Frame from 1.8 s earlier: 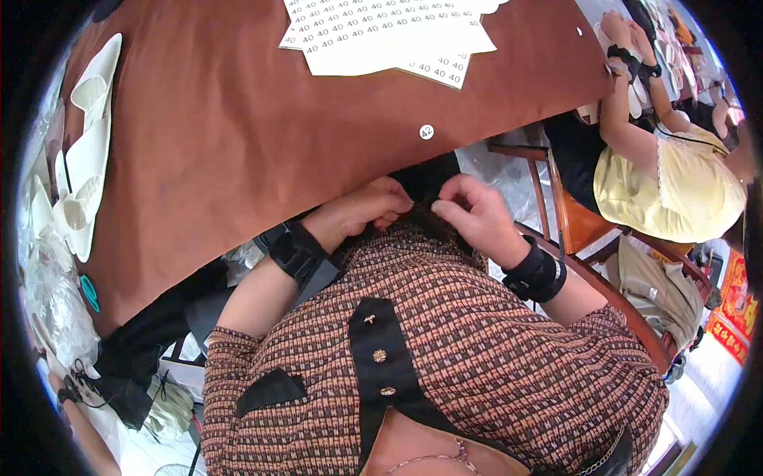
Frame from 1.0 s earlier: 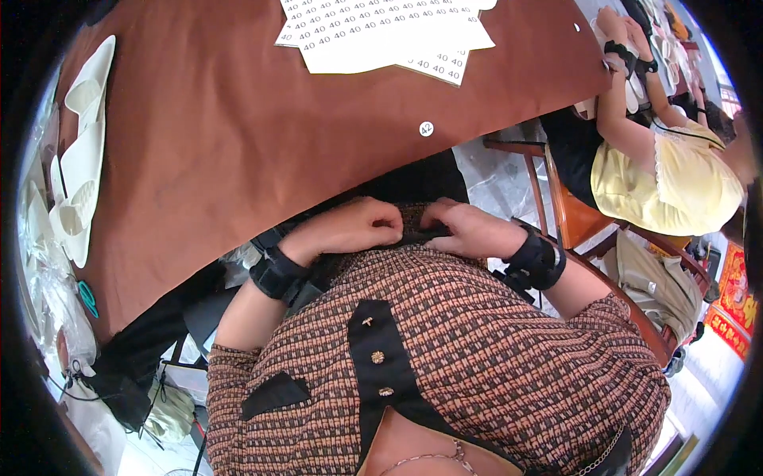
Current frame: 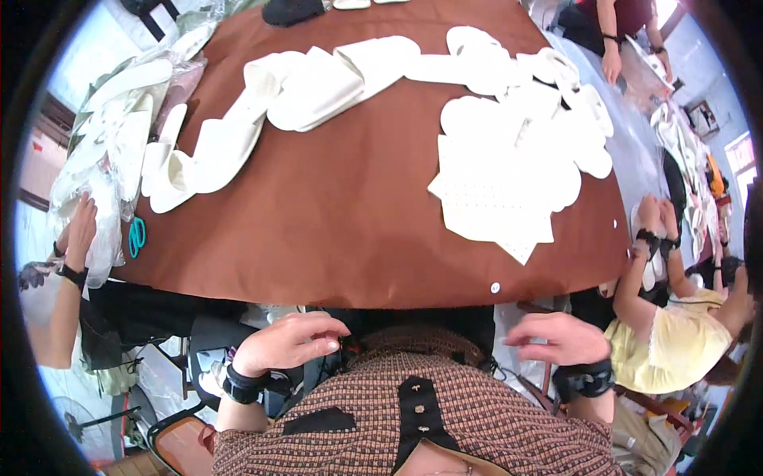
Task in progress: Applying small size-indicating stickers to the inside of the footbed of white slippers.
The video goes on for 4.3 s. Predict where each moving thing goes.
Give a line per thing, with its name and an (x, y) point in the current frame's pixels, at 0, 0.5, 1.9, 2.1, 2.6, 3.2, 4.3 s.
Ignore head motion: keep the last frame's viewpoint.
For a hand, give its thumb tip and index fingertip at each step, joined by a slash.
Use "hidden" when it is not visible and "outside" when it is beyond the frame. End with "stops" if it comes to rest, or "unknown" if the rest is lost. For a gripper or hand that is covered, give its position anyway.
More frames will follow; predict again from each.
white slide slipper: (320, 90) (320, 90) (325, 236) (315, 225) (313, 226) (296, 176) (294, 146)
white slide slipper: (372, 67) (372, 67) (387, 205) (383, 194) (430, 165) (378, 157) (384, 127)
left hand: (335, 346)/(344, 332) (341, 222)/(345, 209) (351, 268)/(345, 260) (334, 267)/(328, 260) (276, 270)/(279, 256) (275, 219)/(285, 196) (372, 238)/(365, 199)
right hand: (519, 358)/(511, 343) (677, 189)/(666, 165) (429, 179)/(412, 172) (432, 161)/(415, 154) (486, 79)/(470, 80) (416, 50)/(408, 36) (410, 170)/(397, 159)

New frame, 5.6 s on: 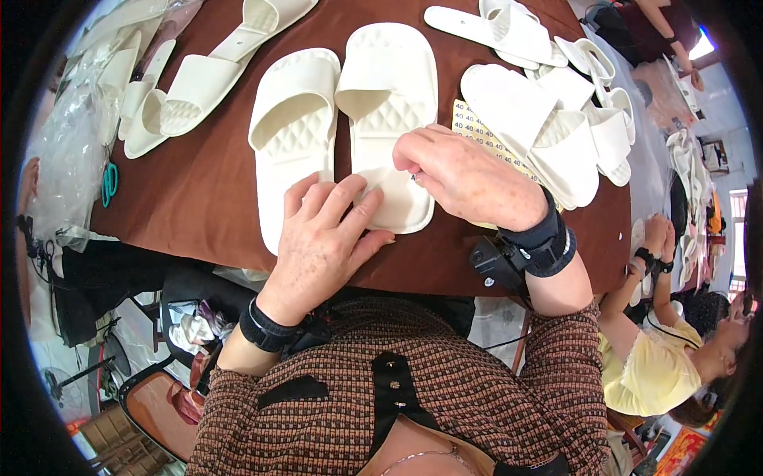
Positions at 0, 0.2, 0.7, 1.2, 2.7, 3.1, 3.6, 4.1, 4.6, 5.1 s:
small round size 40 sticker: (414, 176) (414, 176) (414, 176) hidden (408, 165) (385, 169) stops
right hand: (423, 173)/(410, 164) (422, 173)/(409, 165) (422, 170)/(412, 160) (419, 172)/(408, 162) (417, 161)/(404, 146) (394, 164)/(381, 155) (397, 164)/(379, 157) (399, 163)/(378, 154) (400, 158)/(386, 152) (405, 158)/(391, 157)

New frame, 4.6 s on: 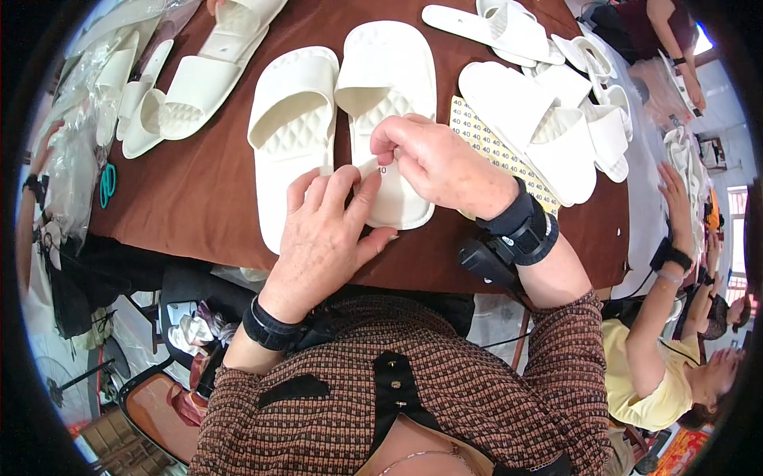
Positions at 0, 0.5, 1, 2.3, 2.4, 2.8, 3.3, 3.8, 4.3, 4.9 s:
white slide slipper: (386, 121) (386, 121) (386, 121) (386, 121) (386, 121) (386, 121) (392, 120) (391, 91) outside (471, 101)
small round size 40 sticker: (381, 169) (382, 170) (382, 171) hidden hidden hidden hidden (372, 155) (404, 143) (438, 133)
left hand: (379, 232)/(375, 174) (382, 230)/(373, 179) (378, 232)/(374, 180) (403, 222)/(385, 171) (405, 220)/(385, 170) (403, 221)/(383, 170) (400, 227)/(385, 174) (376, 222)/(365, 172) (292, 190)/(274, 153) (296, 118)/(298, 72)
right hand: (396, 156)/(383, 149) (401, 156)/(387, 154) (407, 153)/(387, 148) (423, 110)/(406, 108) (420, 113)/(402, 111) (436, 90)/(414, 80) (398, 111)/(374, 61) (394, 77)/(384, 16) (619, 0)/outside (475, 82)/(492, 42)

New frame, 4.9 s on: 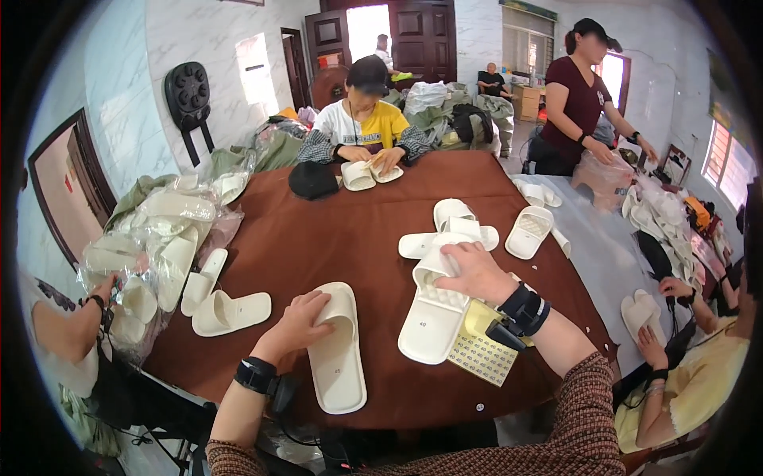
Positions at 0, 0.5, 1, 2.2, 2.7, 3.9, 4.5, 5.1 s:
white slide slipper: (336, 347) (338, 348) (315, 327) (315, 328) (324, 328) (122, 328) hidden hidden
white slide slipper: (439, 297) (431, 311) (440, 284) (383, 309) (378, 310) (133, 305) hidden hidden
white slide slipper marked 38: (231, 313) (231, 313) (231, 313) (231, 313) (231, 313) (241, 306) (306, 327) (322, 355)
white slide slipper marked 45: (204, 281) (204, 281) (204, 281) (204, 281) (204, 281) (204, 281) (317, 280) (356, 354)
small round size 40 sticker: (424, 325) (412, 336) (417, 326) hidden hidden hidden hidden hidden
left hand: (330, 328)/(327, 296) (326, 325)/(318, 291) (286, 309)/(269, 289) (308, 348)/(289, 319) (308, 353)/(298, 328) (226, 311)/(204, 306) (262, 321)/(244, 278) (287, 351)/(276, 309)
right hand: (439, 283)/(445, 249) (441, 288)/(441, 258) (463, 269)/(470, 253) (407, 295)/(412, 303) (395, 308)/(398, 313) (503, 273)/(497, 242) (473, 285)/(464, 257) (454, 301)/(446, 283)

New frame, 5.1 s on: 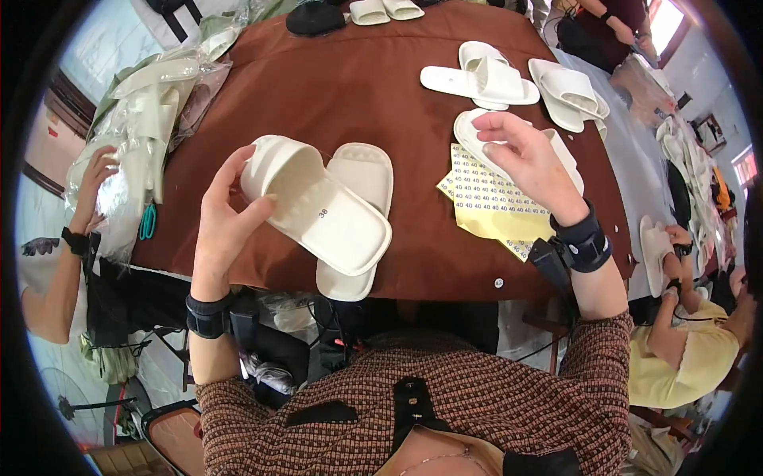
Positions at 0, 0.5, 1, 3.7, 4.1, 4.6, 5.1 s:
white slide slipper marked 38: (315, 205) (318, 230) (310, 226) (357, 190) stops
white slide slipper marked 45: (356, 202) (359, 195) (380, 205) (421, 178) stops
small round size 45 sticker: hidden hidden (379, 251) (417, 210) stops
left hand: (270, 201)/(258, 150) (272, 235)/(265, 171) (264, 238)/(261, 173) (383, 262)/(412, 235) stops
right hand: (486, 148)/(477, 124) (376, 208)/(365, 160) (407, 186)/(377, 134) (425, 205)/(418, 192) stops

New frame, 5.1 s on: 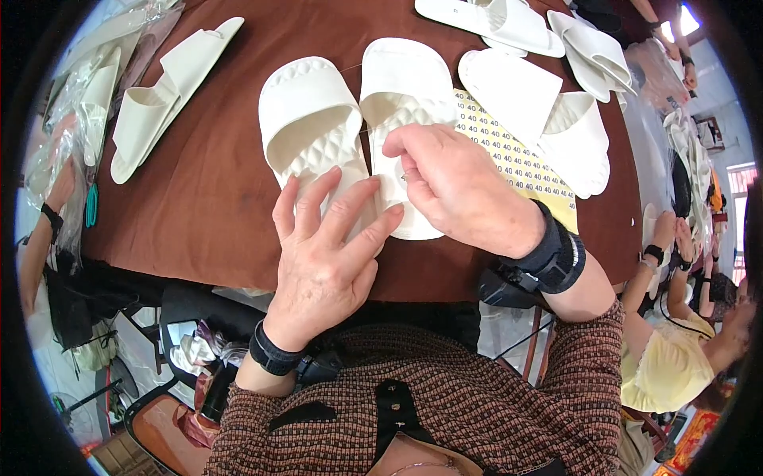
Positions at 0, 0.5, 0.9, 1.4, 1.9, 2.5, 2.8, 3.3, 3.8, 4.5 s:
right hand: (410, 168)/(398, 149) (413, 168)/(402, 151) (409, 165)/(398, 151) (410, 174)/(398, 156) (421, 174)/(405, 152) (421, 185)/(399, 160) (419, 182)/(401, 157) (424, 178)/(406, 156) (421, 182)/(399, 165) (415, 180)/(399, 160)

